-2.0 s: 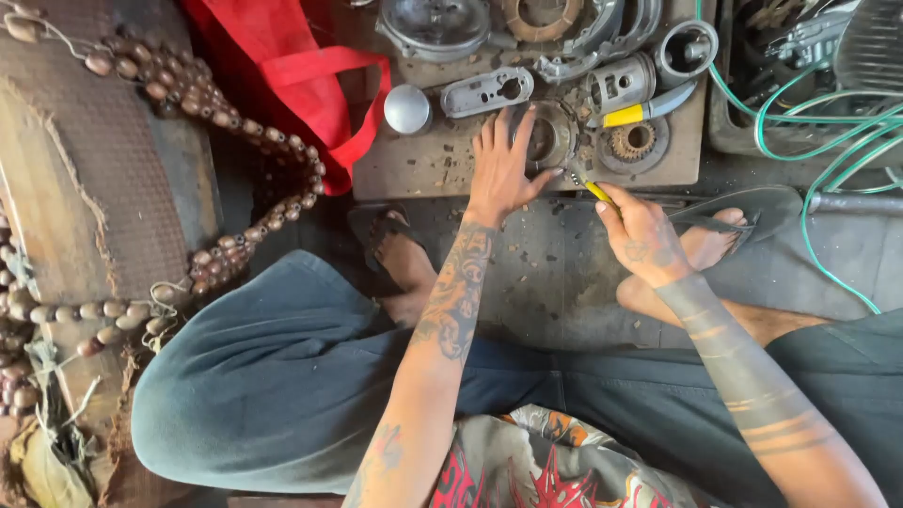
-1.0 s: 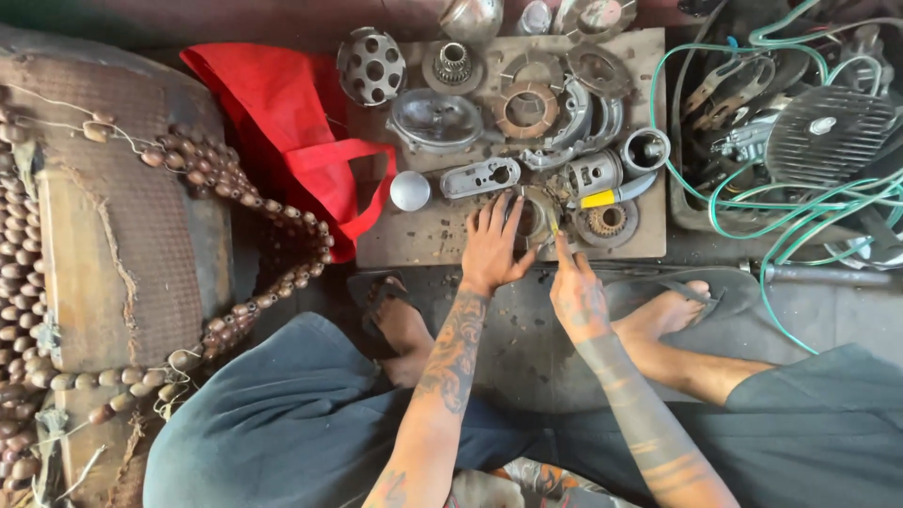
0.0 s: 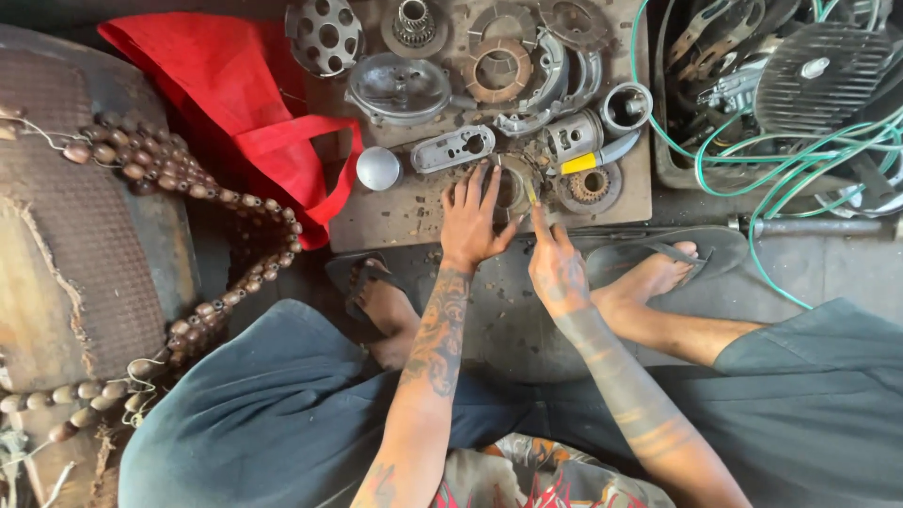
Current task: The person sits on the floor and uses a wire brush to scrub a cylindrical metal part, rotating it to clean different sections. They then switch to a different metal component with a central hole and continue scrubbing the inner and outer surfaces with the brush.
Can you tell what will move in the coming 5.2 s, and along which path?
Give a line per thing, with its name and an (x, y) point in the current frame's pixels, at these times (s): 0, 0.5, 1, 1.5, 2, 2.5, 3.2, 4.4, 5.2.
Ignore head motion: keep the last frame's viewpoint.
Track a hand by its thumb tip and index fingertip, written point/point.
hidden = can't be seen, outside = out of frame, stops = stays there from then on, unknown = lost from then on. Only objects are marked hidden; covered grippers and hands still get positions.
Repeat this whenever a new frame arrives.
yellow-handled wire brush: (533, 199) (530, 218) (525, 196) (529, 207) (529, 183) (532, 202) (531, 203) (536, 206) (532, 184)
right hand: (543, 240)/(538, 203) (544, 265)/(537, 224) (532, 238)/(531, 202) (541, 254)/(540, 213) (541, 229)/(535, 190) (547, 252)/(540, 207) (545, 254)/(538, 210) (549, 252)/(543, 215) (540, 231)/(540, 184)

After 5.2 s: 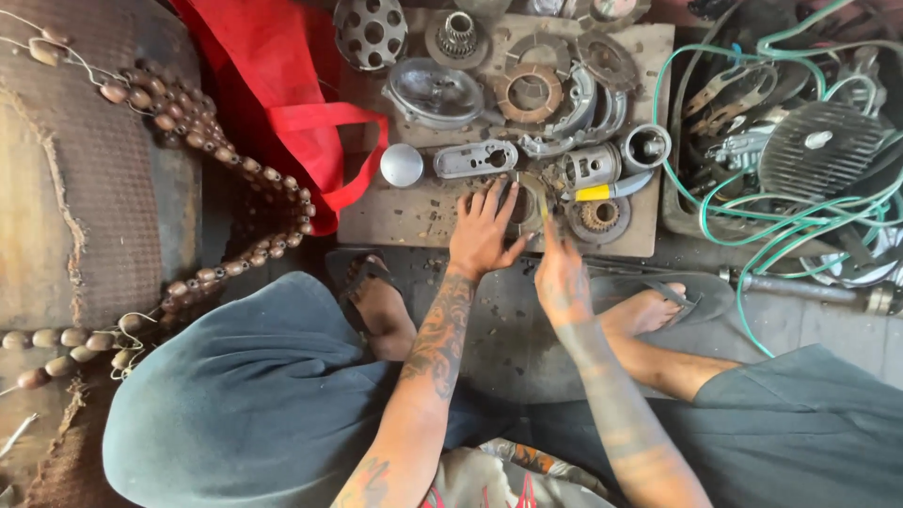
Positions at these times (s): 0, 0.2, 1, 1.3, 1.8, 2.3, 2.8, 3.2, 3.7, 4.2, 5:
yellow-handled wire brush: (545, 210) (545, 218) (542, 227) (538, 218) (550, 223) (561, 195) (560, 200) (549, 199) (532, 190) (542, 196) (549, 199)
round metal part with central hole: (521, 205) (525, 204) (532, 201) (531, 196) (526, 204) (536, 201) (535, 183) (525, 191) (537, 188) (550, 188) (553, 184)
left hand: (529, 234)/(516, 184) (531, 235)/(517, 183) (533, 233)/(523, 181) (536, 229)/(521, 176) (530, 236)/(518, 184) (538, 239)/(528, 181) (537, 221)/(526, 161) (527, 226)/(515, 168) (532, 224)/(522, 163) (544, 225)/(540, 166) (549, 220)/(541, 161)
right hand: (546, 257)/(552, 212) (549, 265)/(553, 227) (549, 272)/(548, 236) (548, 261)/(546, 225) (558, 264)/(557, 230) (566, 239)/(568, 199) (564, 252)/(566, 212) (552, 244)/(551, 204) (540, 241)/(538, 199) (542, 241)/(545, 205) (556, 241)/(554, 204)

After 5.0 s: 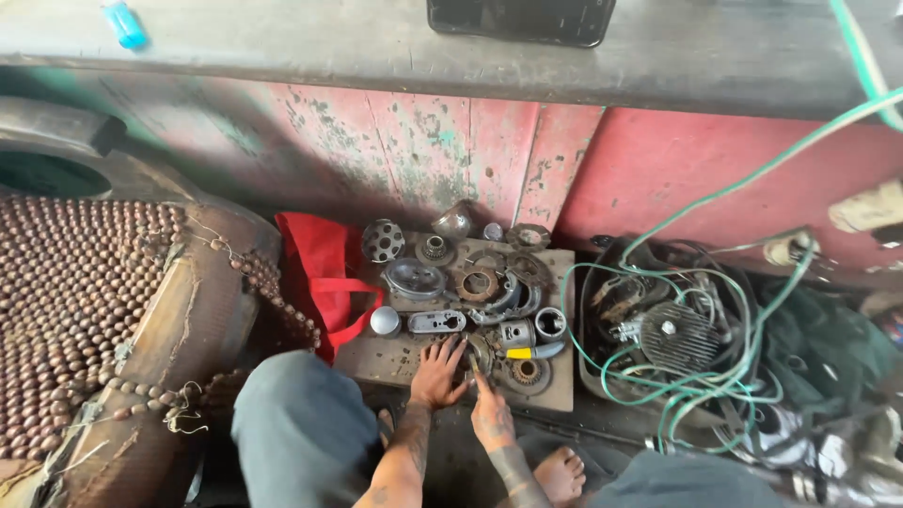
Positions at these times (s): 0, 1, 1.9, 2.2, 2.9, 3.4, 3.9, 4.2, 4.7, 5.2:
yellow-handled wire brush: (474, 367) (473, 383) (494, 385) (510, 384) (533, 362) (569, 310) (530, 315) (509, 343) (495, 353) (500, 355)
round metal part with central hole: (473, 354) (472, 357) (465, 356) (467, 352) (492, 346) (482, 344) (487, 338) (480, 336) (479, 336) (482, 344)
left hand: (472, 381)/(463, 338) (462, 382)/(463, 340) (457, 381)/(457, 345) (455, 374)/(458, 342) (488, 374)/(484, 326) (479, 371)/(479, 323) (490, 363)/(480, 319) (483, 365)/(472, 319) (482, 365)/(470, 322) (479, 367)/(473, 334)
right hand: (481, 400)/(478, 371) (487, 407)/(480, 386) (504, 397)/(498, 383) (513, 396)/(510, 378) (536, 374)/(535, 361) (548, 314)/(558, 312) (518, 318)/(528, 312) (503, 345)/(511, 335) (499, 354)/(507, 348) (507, 361)/(514, 355)

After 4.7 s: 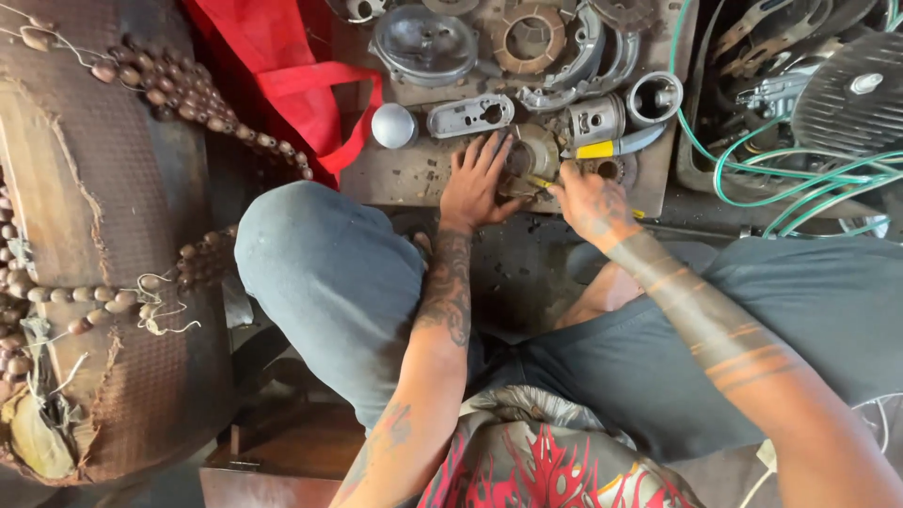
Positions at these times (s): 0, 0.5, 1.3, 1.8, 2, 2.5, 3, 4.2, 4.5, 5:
yellow-handled wire brush: (550, 186) (560, 194) (556, 160) (551, 171) (560, 169) (573, 165) (557, 178) (567, 183) (559, 187) (549, 200)
left hand: (528, 201)/(512, 135) (525, 208)/(515, 153) (516, 170)/(508, 118) (518, 176)/(509, 128) (520, 175)/(512, 128) (518, 187)/(513, 137) (513, 197)/(507, 146) (524, 192)/(517, 145) stops
right hand: (556, 189)/(570, 177) (571, 203)/(582, 192) (565, 170)/(576, 160) (557, 177)/(570, 166) (561, 172)/(574, 158) (575, 182)/(594, 164) (562, 189)/(577, 176) (565, 196)/(576, 174) (564, 191)/(579, 172) (581, 200)/(584, 187)

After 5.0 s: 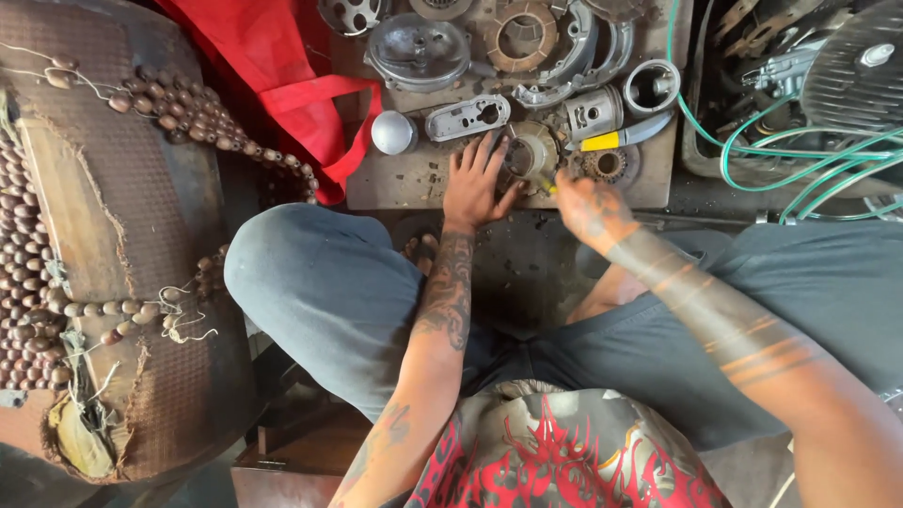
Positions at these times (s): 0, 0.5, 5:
right hand: (584, 185)/(586, 172) (549, 195)/(558, 176) (561, 194)/(561, 172)

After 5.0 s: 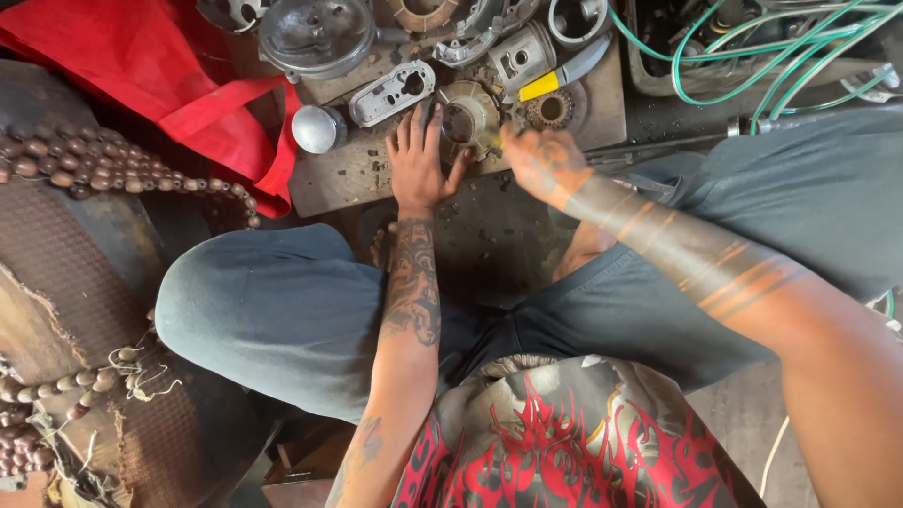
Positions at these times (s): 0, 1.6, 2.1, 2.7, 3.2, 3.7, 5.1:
yellow-handled wire brush: (497, 141) (495, 144) (496, 139) (493, 139) (502, 125) (505, 118) (503, 139)
right hand: (511, 153)/(505, 130) (541, 131)/(545, 112) (504, 145)/(504, 117) (504, 139)/(513, 116) (513, 140)/(512, 111) (507, 129)/(515, 110) (504, 151)/(505, 116)

